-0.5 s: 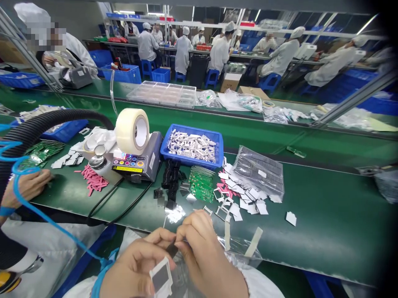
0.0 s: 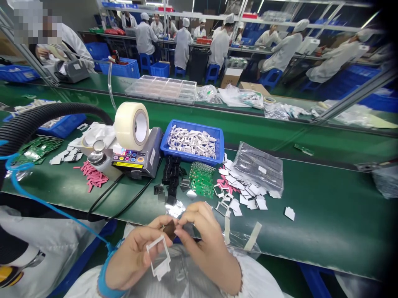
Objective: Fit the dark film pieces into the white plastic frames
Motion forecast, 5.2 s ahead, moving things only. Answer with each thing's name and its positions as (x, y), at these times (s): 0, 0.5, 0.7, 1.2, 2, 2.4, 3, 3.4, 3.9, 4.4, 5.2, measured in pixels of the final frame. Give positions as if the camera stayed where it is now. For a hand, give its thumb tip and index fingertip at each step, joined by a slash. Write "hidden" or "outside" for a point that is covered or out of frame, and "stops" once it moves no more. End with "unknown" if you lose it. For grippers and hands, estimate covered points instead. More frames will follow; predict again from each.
white plastic frame: (159, 256) (163, 263) (164, 263) (155, 223) (144, 272) (152, 284) (168, 280) (167, 277) (155, 236) (162, 249) (176, 240)
dark film piece: (170, 229) (174, 235) (174, 235) (164, 212) (173, 249) (170, 245) (177, 243) (175, 238) (168, 218) (182, 230) (176, 239)
left hand: (147, 254)/(166, 246) (155, 267)/(174, 253) (157, 265)/(175, 252) (150, 215)/(167, 212) (135, 253)/(160, 265) outside/(168, 276) outside/(183, 271) (158, 295)/(181, 263) (149, 231)/(166, 230) (153, 234)/(174, 241) (167, 235)/(186, 230)
right hand: (180, 226)/(180, 227) (186, 224)/(181, 231) (185, 222)/(181, 231) (189, 222)/(188, 229) (183, 279)/(177, 232) (180, 247)/(179, 243) (186, 225)/(187, 236) (184, 222)/(184, 234) (188, 230)/(188, 240) (194, 252)/(183, 213) (179, 255)/(180, 228)

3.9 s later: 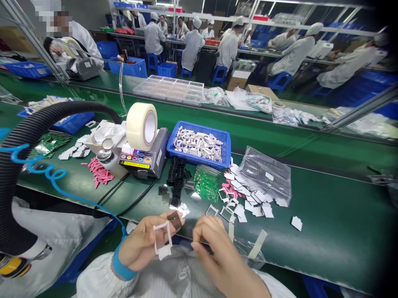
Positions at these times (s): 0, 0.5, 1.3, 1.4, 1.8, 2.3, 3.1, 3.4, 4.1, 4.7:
white plastic frame: (162, 239) (170, 253) (183, 244) (183, 250) (179, 234) (193, 238) (177, 241) (171, 235) (170, 252) (176, 243)
dark film piece: (175, 221) (191, 236) (183, 243) (183, 248) (178, 233) (192, 237) (176, 239) (170, 233) (169, 249) (175, 242)
white backing plate: hidden hidden hidden hidden hidden (241, 211) (181, 213) (175, 211) (185, 227) (190, 245)
left hand: (157, 233)/(173, 233) (162, 238)/(182, 245) (175, 239)/(193, 235) (174, 245)/(192, 238) (171, 229)/(186, 218) (183, 229)/(197, 226) (165, 244)/(184, 234) (160, 234)/(177, 224) (160, 250)/(182, 242) (173, 228)/(189, 239)
right hand: (193, 234)/(193, 244) (203, 259)/(192, 217) (188, 260)/(188, 232) (188, 264)/(187, 234) (182, 269)/(182, 217) (241, 215)/(242, 204) (187, 216)/(177, 210) (184, 217)/(178, 220) (193, 213)/(182, 221) (204, 251)/(194, 249)

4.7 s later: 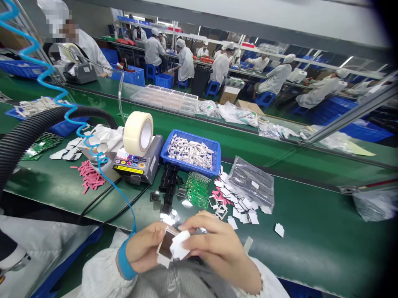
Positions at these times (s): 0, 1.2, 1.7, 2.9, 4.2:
white plastic frame: (167, 246) (182, 257) (182, 246) (175, 239) (45, 254)
dark film piece: (166, 244) hidden hidden hidden (45, 253)
white backing plate: (180, 245) (182, 257) (182, 246) (175, 239) hidden
pink rubber strip: hidden (217, 196) (197, 240) (183, 232) hidden
left hand: (165, 231)/(180, 242) (179, 241)/(193, 251) (178, 233)/(192, 236) (173, 239)/(180, 215) (45, 261)/(49, 246)
right hand: (192, 250)/(183, 249) (218, 190)/(218, 194) (210, 231)/(206, 241) (179, 253)/(175, 228) (138, 185)/(139, 187)

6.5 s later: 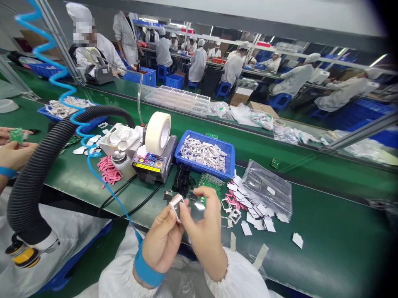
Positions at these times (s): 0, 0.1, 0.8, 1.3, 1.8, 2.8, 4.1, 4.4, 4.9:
white plastic frame: (177, 208) (176, 209) (197, 243) (188, 229) (190, 224) hidden hidden hidden hidden
white backing plate: hidden hidden (197, 242) (188, 228) (189, 223) hidden hidden hidden hidden
pink rubber strip: hidden hidden hidden (193, 237) (197, 228) hidden hidden hidden hidden
green circuit board: hidden hidden hidden (216, 201) (216, 196) (193, 237) (239, 151) (244, 149) (264, 162)
left hand: (176, 207)/(177, 196) (174, 206)/(174, 196) (195, 239)/(198, 235) (185, 223)/(190, 215) (188, 226)/(190, 212) (192, 250)/(190, 229) (171, 212)/(172, 211) (174, 215)/(178, 216) (201, 230)/(204, 226)
right hand: (186, 201)/(190, 195) (183, 206)/(186, 187) (199, 242)/(191, 230) (217, 209)/(217, 205) (226, 203)/(223, 204) (198, 237)/(185, 236) (235, 149)/(237, 147) (243, 152)/(242, 149) (211, 234)/(211, 218)

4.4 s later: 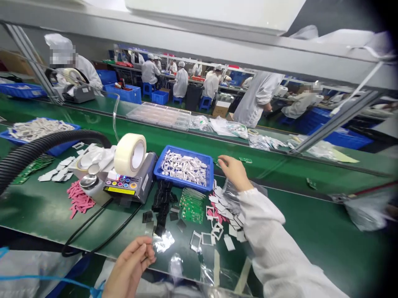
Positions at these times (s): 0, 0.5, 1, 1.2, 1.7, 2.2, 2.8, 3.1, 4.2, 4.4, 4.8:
green circuit board: (216, 162) (229, 175) stops
white plastic frame: (196, 242) (193, 244) (143, 297) outside outside outside outside outside (146, 268) (152, 285) outside
dark film piece: (182, 224) (182, 224) (182, 224) (180, 225) outside outside outside outside (159, 253) (164, 261) (160, 272)
left hand: (147, 242)/(152, 242) (175, 255)/(180, 250) (146, 266)/(158, 255) (120, 279)/(131, 270) outside/(12, 297) outside/(50, 292) outside outside (138, 251)/(154, 252) (144, 269)/(162, 266) (127, 276)/(149, 286)
right hand: (218, 164)/(217, 161) (191, 257)/(191, 238) (181, 230)/(183, 226) (183, 227)/(183, 226) outside outside outside (185, 281)/(183, 297) (179, 257)/(176, 252) (162, 281)/(162, 246) (161, 292)/(161, 253)

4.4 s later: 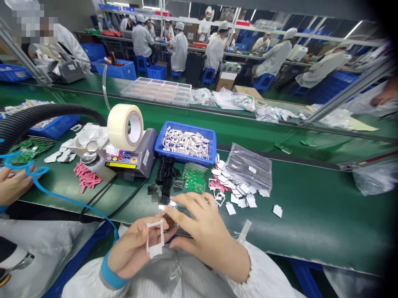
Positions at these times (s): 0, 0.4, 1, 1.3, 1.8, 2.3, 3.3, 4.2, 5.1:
white plastic frame: (155, 238) (139, 251) (145, 282) (155, 277) (157, 263) (150, 253) (156, 249) (162, 210) (176, 215)
dark film piece: (169, 221) (163, 229) (162, 241) (165, 239) (166, 231) (161, 221) (169, 226) (161, 210) (176, 213)
left hand: (149, 227)/(166, 225) (132, 232)/(155, 239) outside/(164, 277) outside/(175, 272) (150, 283)/(174, 256) (143, 255)/(167, 244) (149, 233)/(170, 238) (167, 215)/(160, 205) (168, 212)/(180, 205)
right hand: (167, 237)/(166, 209) (165, 244)/(164, 214) (174, 222)/(175, 229) (175, 219)/(177, 230) (176, 214)/(177, 226) (171, 218)/(171, 226) (169, 236)/(165, 221) (169, 215)/(171, 209) (233, 211)/(239, 214)

